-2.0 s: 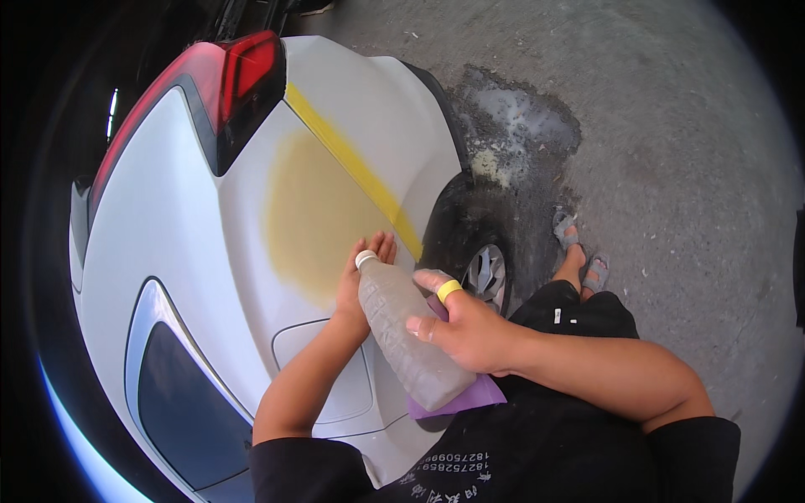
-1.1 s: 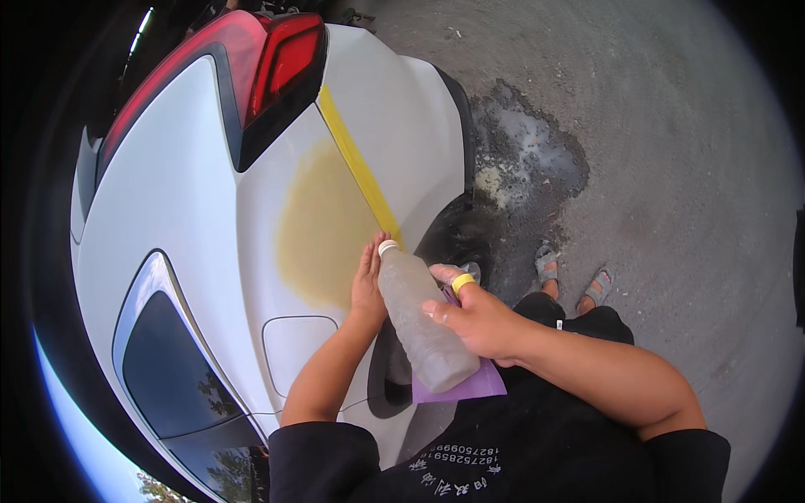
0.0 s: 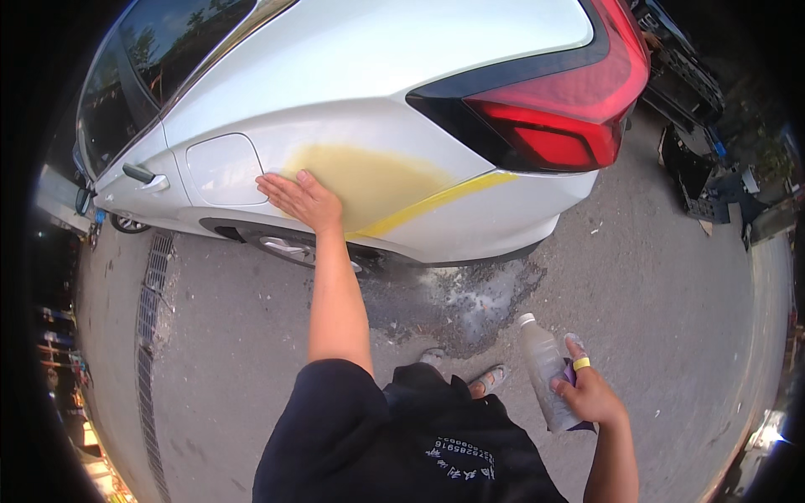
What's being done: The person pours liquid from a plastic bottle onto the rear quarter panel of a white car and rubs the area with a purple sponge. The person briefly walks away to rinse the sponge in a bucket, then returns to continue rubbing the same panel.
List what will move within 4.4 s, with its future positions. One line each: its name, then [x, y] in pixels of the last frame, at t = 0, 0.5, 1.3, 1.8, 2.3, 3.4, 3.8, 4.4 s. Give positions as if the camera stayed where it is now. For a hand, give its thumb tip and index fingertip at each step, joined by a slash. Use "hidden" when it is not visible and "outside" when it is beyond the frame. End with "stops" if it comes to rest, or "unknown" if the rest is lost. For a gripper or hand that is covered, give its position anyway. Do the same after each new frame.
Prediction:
translucent plastic bottle: [547, 373] [489, 232] [436, 173] [434, 173] [443, 167] [453, 150] [463, 133] [521, 153]
purple sanding sheet: [574, 392] [536, 216] [452, 132] [442, 129] [451, 121] [473, 105] [487, 84] [563, 113]
left hand: [302, 171]/[264, 175] [342, 194]/[304, 205] [316, 191]/[280, 206] [402, 197]/[363, 219] [302, 185]/[273, 208] [281, 183]/[264, 212] [388, 137]/[328, 149] [315, 127]/[266, 143]
right hand: [557, 385]/[573, 342] [505, 228]/[476, 165] [439, 165]/[405, 119] [430, 166]/[397, 119] [441, 160]/[405, 111] [461, 145]/[422, 102] [468, 124]/[433, 78] [557, 159]/[512, 97]

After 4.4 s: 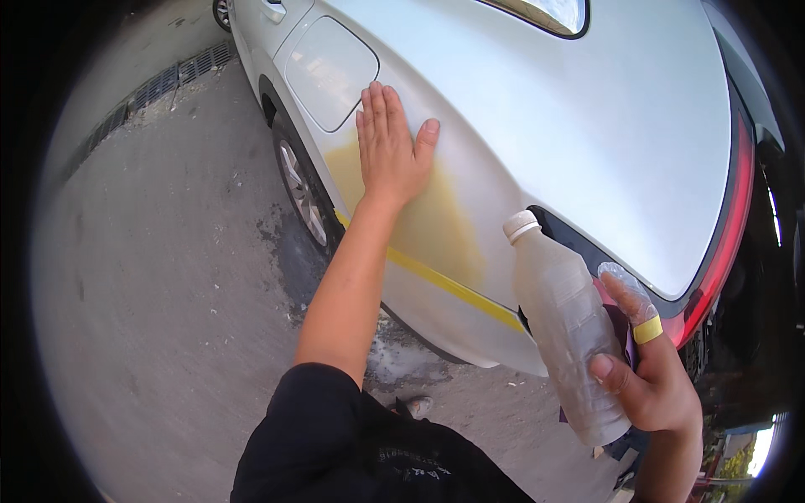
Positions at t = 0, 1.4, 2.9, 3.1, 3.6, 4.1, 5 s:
translucent plastic bottle: [566, 331] [574, 442] [637, 323] [635, 297] [639, 260] [643, 238] [640, 196]
purple sanding sheet: [621, 337] [580, 454] [635, 363] [636, 344] [646, 301] [638, 246] [633, 193]
left hand: [437, 124]/[389, 88] [557, 437]/[550, 423] [638, 337]/[633, 323] [636, 311]/[632, 296] [642, 272]/[636, 258] [647, 249]/[641, 235] [645, 203]/[637, 192]
right hand: [588, 365]/[600, 284] [576, 455]/[587, 437] [638, 364]/[640, 355] [639, 345]/[640, 338] [649, 300]/[648, 293] [641, 241]/[638, 237] [635, 189]/[634, 186]

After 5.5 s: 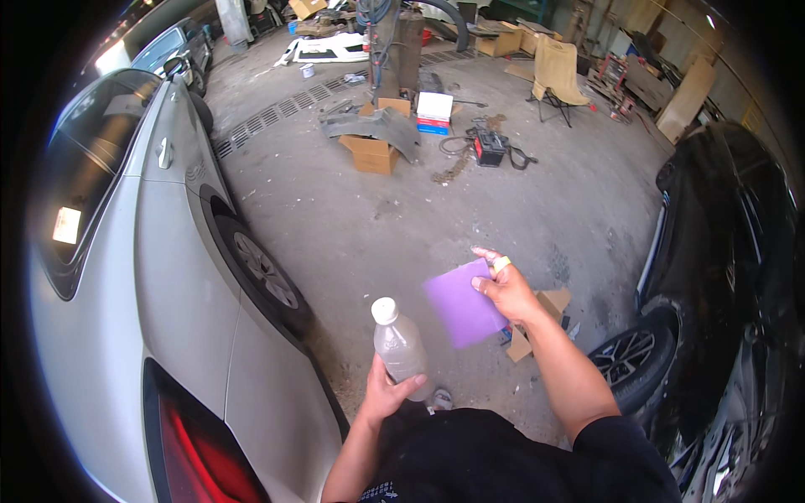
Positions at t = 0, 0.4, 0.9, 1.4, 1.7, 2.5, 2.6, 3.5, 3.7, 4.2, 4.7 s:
translucent plastic bottle: [400, 348] [375, 217] [331, 127] [279, 93] [252, 90] [245, 73] [243, 71] [219, 72] [210, 77] [211, 66] [211, 63]
purple sanding sheet: [464, 304] [414, 211] [360, 122] [299, 85] [273, 77] [260, 64] [255, 62] [255, 45] stops
left hand: [425, 379]/[401, 341] [382, 240]/[385, 217] [338, 135]/[339, 129] [286, 93]/[286, 95] [259, 90]/[253, 95] [247, 81]/[239, 75] [245, 80]/[238, 75] [223, 71]/[216, 74] [215, 75]/[208, 79] [214, 64]/[209, 68] [215, 61]/[210, 65]
right hand: [474, 284]/[472, 253] [407, 193]/[401, 172] [356, 112]/[349, 101] [299, 83]/[293, 69] [277, 71]/[274, 64] [251, 63]/[254, 62] [248, 61]/[251, 60] [256, 45]/[258, 41] stops

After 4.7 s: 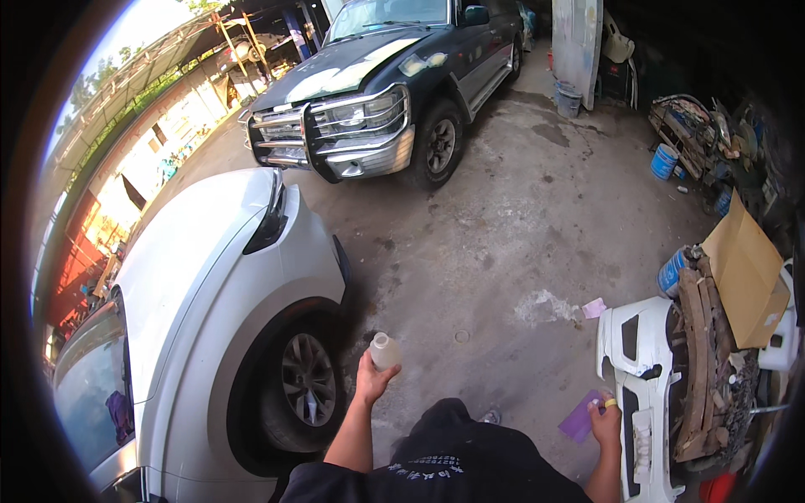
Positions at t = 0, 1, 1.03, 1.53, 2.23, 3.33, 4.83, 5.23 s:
translucent plastic bottle: [385, 353] [488, 258] [487, 255] hidden hidden [534, 76] hidden hidden
purple sanding sheet: [581, 417] [624, 259] [622, 252] [619, 191] [610, 156] [588, 130] [534, 101] [527, 101]
left hand: [397, 372]/[377, 353] [507, 259]/[490, 258] [511, 253]/[494, 253] [531, 199]/[516, 202] [540, 147]/[529, 151] [536, 78]/[532, 75] [560, 114]/[563, 116] [560, 120]/[563, 122]
right hand: [588, 410]/[599, 395] [631, 254]/[635, 255] [631, 245]/[634, 246] [623, 184]/[626, 184] [615, 151]/[618, 153] [591, 127]/[595, 131] [535, 101]/[536, 104] [529, 102]/[529, 105]

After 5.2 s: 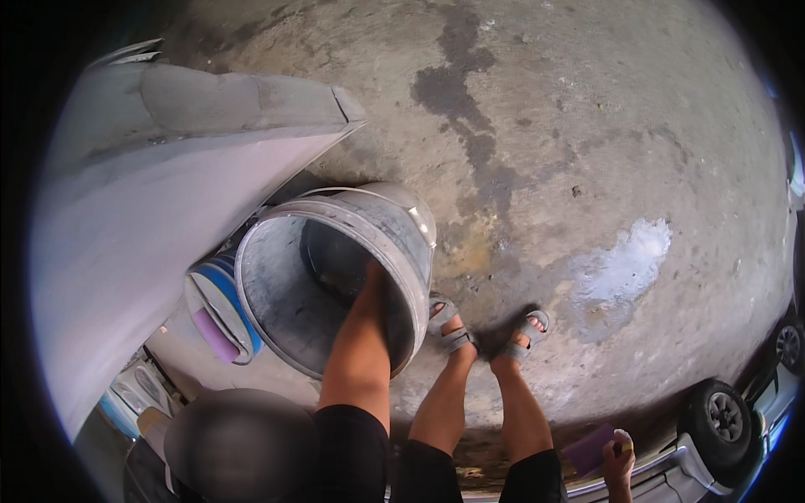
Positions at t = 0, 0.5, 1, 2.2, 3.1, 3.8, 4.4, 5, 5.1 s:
purple sanding sheet: [587, 449] [581, 451] [581, 452] [583, 456] outside hidden hidden hidden hidden
left hand: [398, 253]/[384, 234] [398, 253]/[384, 233] [397, 250]/[384, 232] [408, 247]/[394, 228] outside unknown
right hand: [607, 447]/[616, 434] [600, 449]/[608, 436] [600, 448]/[607, 436] [603, 451]/[610, 439] outside unknown

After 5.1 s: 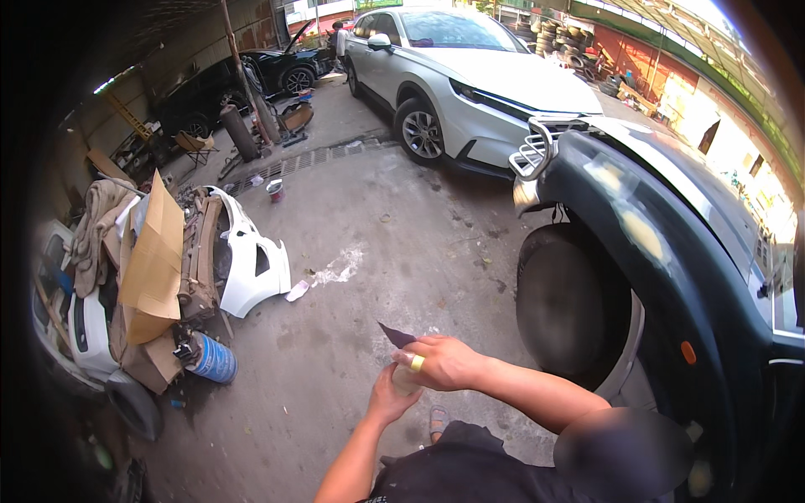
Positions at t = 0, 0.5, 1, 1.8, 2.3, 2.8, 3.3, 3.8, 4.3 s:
translucent plastic bottle: [405, 379] [348, 253] [337, 178] [314, 122] [311, 113] [307, 97] [305, 89] [313, 82] [313, 74]
purple sanding sheet: [398, 336] [346, 215] [336, 154] [311, 106] [332, 92] [347, 87] [347, 81] [351, 79] [342, 70]
left hand: [421, 391]/[398, 364] [370, 264]/[351, 249] [347, 192]/[339, 183] [322, 131]/[317, 129] [315, 113]/[310, 113] [310, 96]/[306, 97] [309, 89]/[304, 89] [317, 81]/[312, 82] [316, 74]/[312, 74]
right hand: [410, 377]/[397, 357] [349, 235]/[343, 219] [336, 168]/[332, 158] [313, 114]/[311, 107] [337, 91]/[336, 85] [351, 85]/[352, 81] [349, 78]/[354, 76] [353, 76]/[356, 75] [345, 68]/[346, 66]

